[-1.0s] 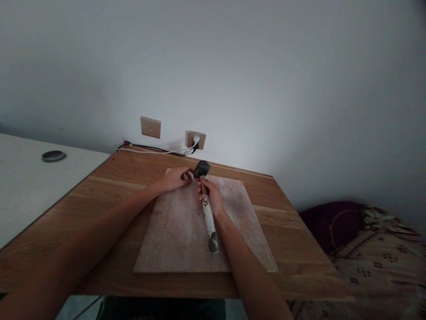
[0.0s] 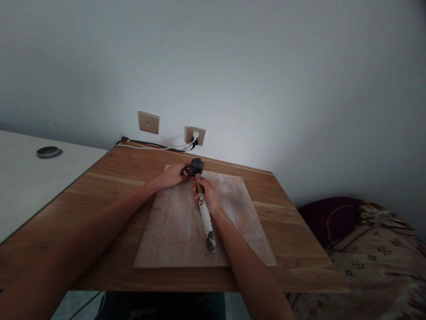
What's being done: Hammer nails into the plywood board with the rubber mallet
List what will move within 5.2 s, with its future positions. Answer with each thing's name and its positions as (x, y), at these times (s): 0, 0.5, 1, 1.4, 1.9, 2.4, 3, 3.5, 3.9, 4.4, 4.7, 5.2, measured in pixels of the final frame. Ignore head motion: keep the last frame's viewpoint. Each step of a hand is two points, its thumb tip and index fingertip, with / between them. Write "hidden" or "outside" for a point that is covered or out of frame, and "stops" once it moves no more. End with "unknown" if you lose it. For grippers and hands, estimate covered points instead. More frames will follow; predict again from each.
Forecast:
rubber mallet with white handle: (203, 204) (204, 204) (204, 204) (203, 204) (215, 199) (215, 199) (214, 198) (213, 200) (198, 201) stops
left hand: (190, 178)/(192, 170) (189, 178)/(193, 170) (188, 178)/(192, 169) (189, 178)/(192, 170) (189, 190)/(194, 189) (192, 205)/(195, 210) (184, 172)/(186, 173) (185, 178)/(185, 178) (184, 178)/(187, 173) stops
right hand: (195, 177)/(192, 180) (196, 175)/(193, 180) (194, 177)/(192, 180) (196, 178)/(192, 181) (214, 171)/(207, 171) (215, 171)/(209, 171) (213, 172)/(207, 171) (208, 172)/(201, 173) (190, 177)/(187, 178) stops

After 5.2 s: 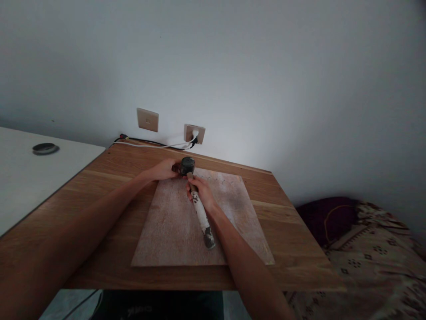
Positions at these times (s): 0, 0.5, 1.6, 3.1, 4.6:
rubber mallet with white handle: (197, 201) (198, 201) (218, 194) (215, 208) (215, 208)
plywood board: (199, 215) (199, 215) (199, 215) (264, 222) (201, 208)
left hand: (183, 178)/(187, 171) (182, 177)/(187, 170) (185, 174)/(186, 166) (240, 246)/(240, 226) (167, 223)/(176, 215)
right hand: (187, 178)/(185, 179) (188, 178)/(185, 178) (229, 170)/(223, 174) (307, 246)/(300, 232) (233, 205)/(234, 191)

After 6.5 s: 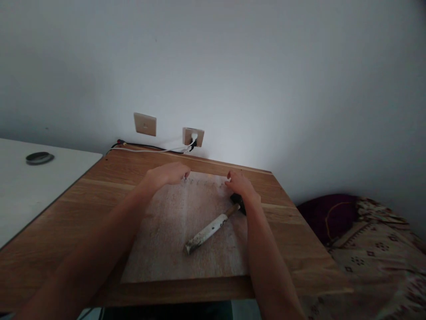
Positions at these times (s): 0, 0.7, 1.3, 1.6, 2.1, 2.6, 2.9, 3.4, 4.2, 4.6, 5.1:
right hand: (227, 183)/(225, 179) (224, 191)/(221, 180) (229, 183)/(223, 177) (229, 162)/(228, 158) (218, 174)/(220, 176) (219, 168)/(223, 171) (222, 159)/(225, 164) (213, 174)/(217, 180) (218, 154)/(220, 162) (204, 173)/(209, 180) (208, 163)/(212, 169)

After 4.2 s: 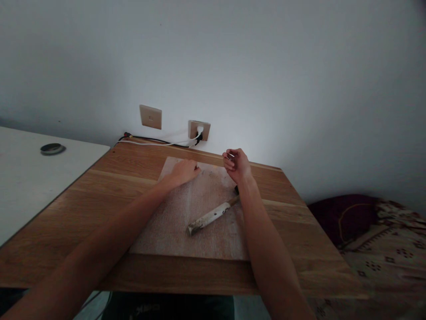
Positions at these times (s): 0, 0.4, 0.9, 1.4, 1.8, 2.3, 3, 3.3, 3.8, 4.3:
bunch of small metal nails: hidden hidden hidden hidden (202, 173) (206, 176) (204, 177) (205, 181) (206, 187) (201, 190)
left hand: (198, 169)/(195, 173) (197, 158)/(196, 165) (203, 171)/(205, 171) (206, 165)/(205, 168) (210, 161)/(207, 167) (210, 164)/(210, 171) (215, 163)/(210, 172) (211, 186)/(210, 188) (201, 187)/(207, 191) (208, 186)/(210, 185)
right hand: (226, 147)/(228, 155) (210, 167)/(215, 173) (215, 156)/(219, 162) (224, 147)/(225, 156) (204, 160)/(204, 167) (205, 156)/(203, 161) (204, 147)/(205, 155) (211, 144)/(211, 151) (208, 148)/(210, 152) (208, 148)/(210, 153)

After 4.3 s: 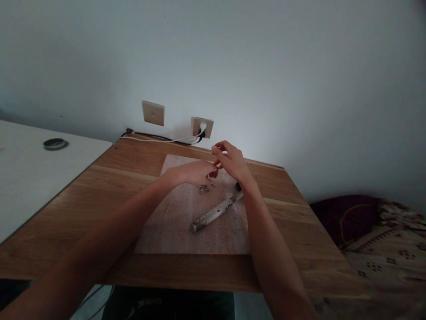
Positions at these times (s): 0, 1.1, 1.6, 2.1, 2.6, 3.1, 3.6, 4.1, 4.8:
rubber mallet with white handle: (225, 205) (225, 205) (225, 205) (225, 205) (225, 205) (225, 205) (246, 216) (268, 228) (268, 231)
plywood board: (202, 203) (202, 205) (149, 200) (124, 199) (174, 209) (214, 221) stops
left hand: (210, 183)/(212, 183) (141, 221)/(144, 212) (67, 201)/(62, 208) (31, 206)/(31, 208) (104, 224)/(110, 218) (175, 218)/(179, 216) (213, 200)/(215, 199) (216, 203)/(220, 204) (218, 192)/(217, 196)
right hand: (211, 145)/(212, 150) (259, 241)/(251, 226) (212, 244)/(206, 224) (186, 244)/(183, 225) (237, 241)/(236, 230) (265, 240)/(264, 226) unknown

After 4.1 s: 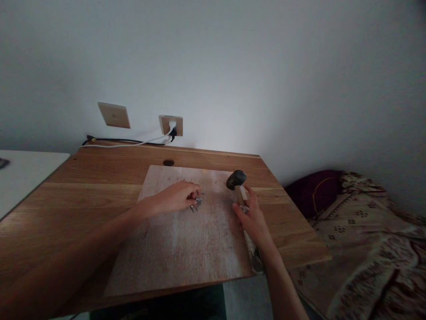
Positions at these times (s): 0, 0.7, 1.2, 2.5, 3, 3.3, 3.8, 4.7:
left hand: (193, 202)/(197, 202) (193, 191)/(193, 195) (223, 180)/(225, 183) (224, 183)/(227, 182) (223, 182)/(227, 181) (223, 182)/(228, 176) (222, 182)/(229, 174) (203, 191)/(206, 192)
right hand: (235, 203)/(242, 188) (237, 201)/(237, 194) (242, 199)/(240, 196) (237, 191)/(237, 194) (239, 186)/(242, 185) (239, 186)/(240, 184) (235, 188)/(237, 186) (236, 185)/(235, 186)

